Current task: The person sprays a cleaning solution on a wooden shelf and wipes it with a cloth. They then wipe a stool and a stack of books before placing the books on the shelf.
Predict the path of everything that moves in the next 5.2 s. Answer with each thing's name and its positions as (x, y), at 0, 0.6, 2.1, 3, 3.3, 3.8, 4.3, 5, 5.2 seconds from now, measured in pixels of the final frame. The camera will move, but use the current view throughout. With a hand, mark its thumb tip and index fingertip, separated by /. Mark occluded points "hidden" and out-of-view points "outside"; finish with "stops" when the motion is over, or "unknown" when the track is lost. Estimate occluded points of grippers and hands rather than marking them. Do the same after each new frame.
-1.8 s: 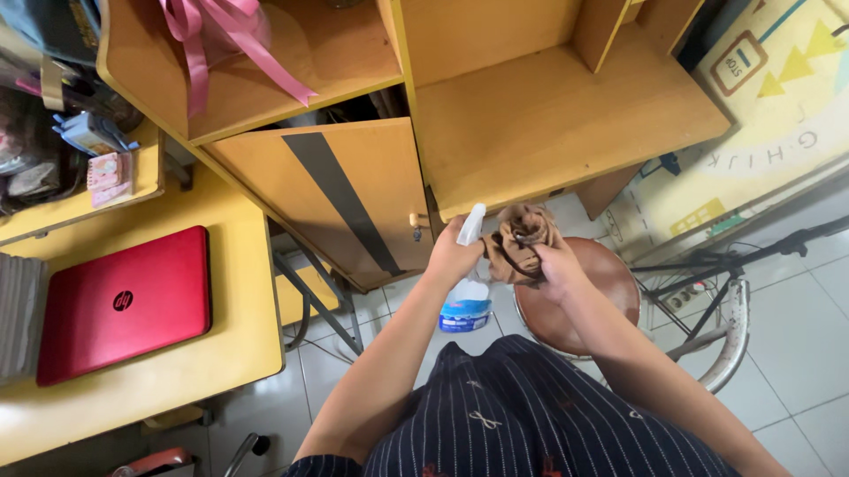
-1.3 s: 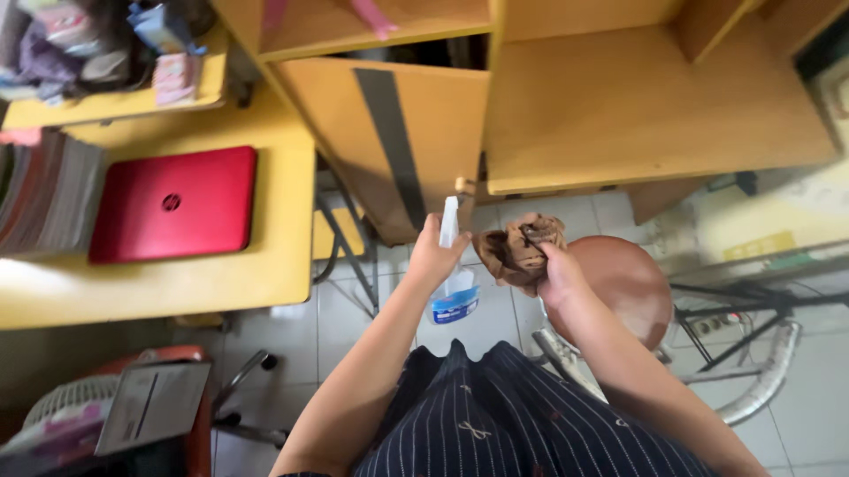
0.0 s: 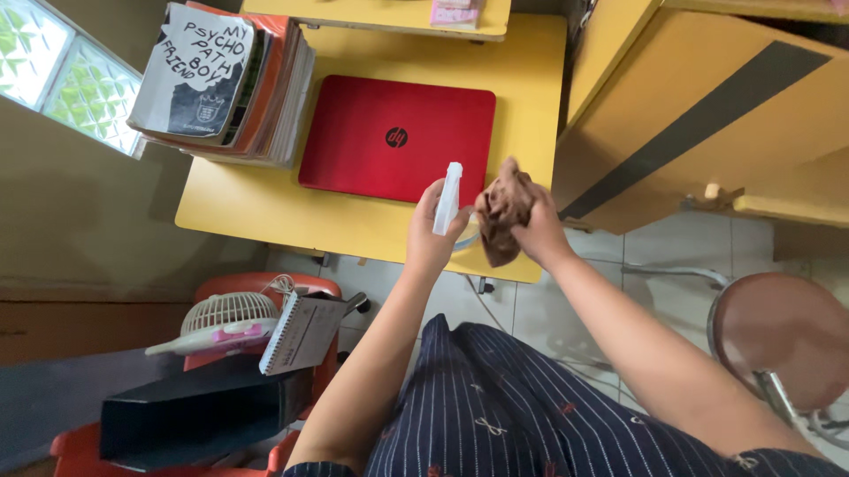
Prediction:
clear spray bottle with blue label: (454, 212) (481, 210) (463, 206) hidden hidden hidden hidden hidden hidden
brown cloth: (504, 209) (534, 214) (531, 206) outside outside outside outside outside outside
left hand: (469, 211)/(452, 182) (509, 221)/(478, 194) (476, 247)/(428, 239) outside outside outside outside outside outside
right hand: (509, 227)/(520, 185) (538, 239)/(557, 186) (538, 215)/(552, 187) outside outside outside outside outside outside

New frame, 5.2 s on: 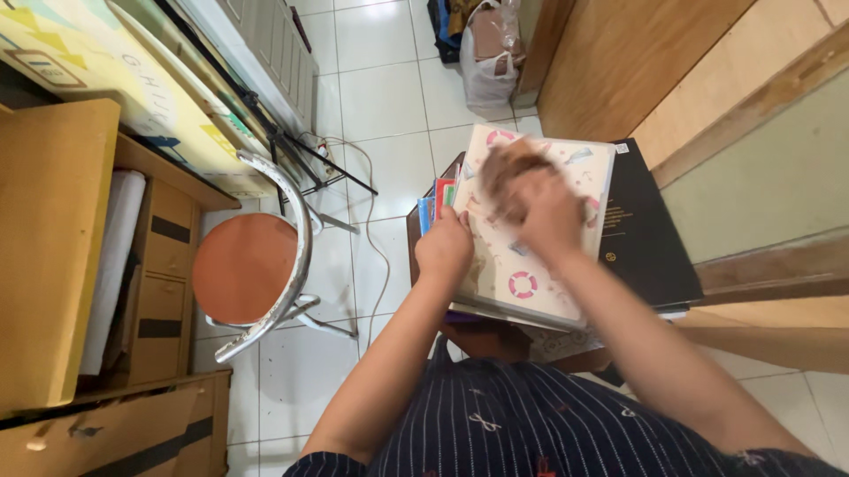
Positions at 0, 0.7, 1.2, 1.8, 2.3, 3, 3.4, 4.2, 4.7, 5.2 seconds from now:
brown cloth: (512, 179) (521, 257) (662, 225) (607, 110) (610, 191) (569, 101) (605, 160) (549, 216) (433, 311) hidden
cream binder with pink lifebuoy pattern: (533, 223) (533, 223) (539, 212) (550, 155) (551, 141) (510, 150) (559, 138) (428, 181) (235, 284) outside
left hand: (466, 215)/(449, 222) (479, 209)/(449, 220) (497, 218)/(484, 206) (518, 195)/(497, 150) (543, 191)/(560, 206) (559, 189)/(582, 202) (549, 198)/(557, 218) (382, 237)/(378, 227) (171, 403)/(172, 364) outside
right hand: (516, 220)/(517, 192) (526, 289)/(515, 267) (672, 226)/(675, 214) (619, 141)/(621, 111) (584, 208)/(592, 184) (559, 143)/(566, 105) (584, 169)/(578, 154) (529, 250)/(547, 195) (332, 301)/(335, 266) outside/(39, 476)

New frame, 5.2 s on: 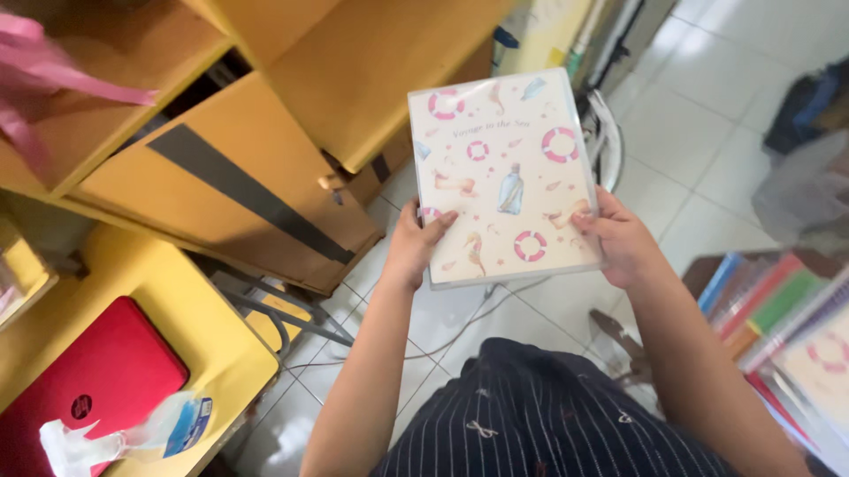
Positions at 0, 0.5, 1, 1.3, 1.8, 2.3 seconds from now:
cream binder with pink lifebuoy pattern: (501, 179) (411, 131) (405, 80) (404, 68) (397, 70) (352, 87)
left hand: (453, 217)/(433, 200) (369, 167)/(365, 162) (377, 110)/(370, 111) (385, 106)/(378, 105) (381, 105)/(373, 107) (344, 121)/(335, 121)
right hand: (576, 219)/(570, 186) (480, 151)/(474, 128) (461, 85)/(464, 70) (460, 67)/(458, 57) (447, 65)/(449, 53) (404, 71)/(401, 65)

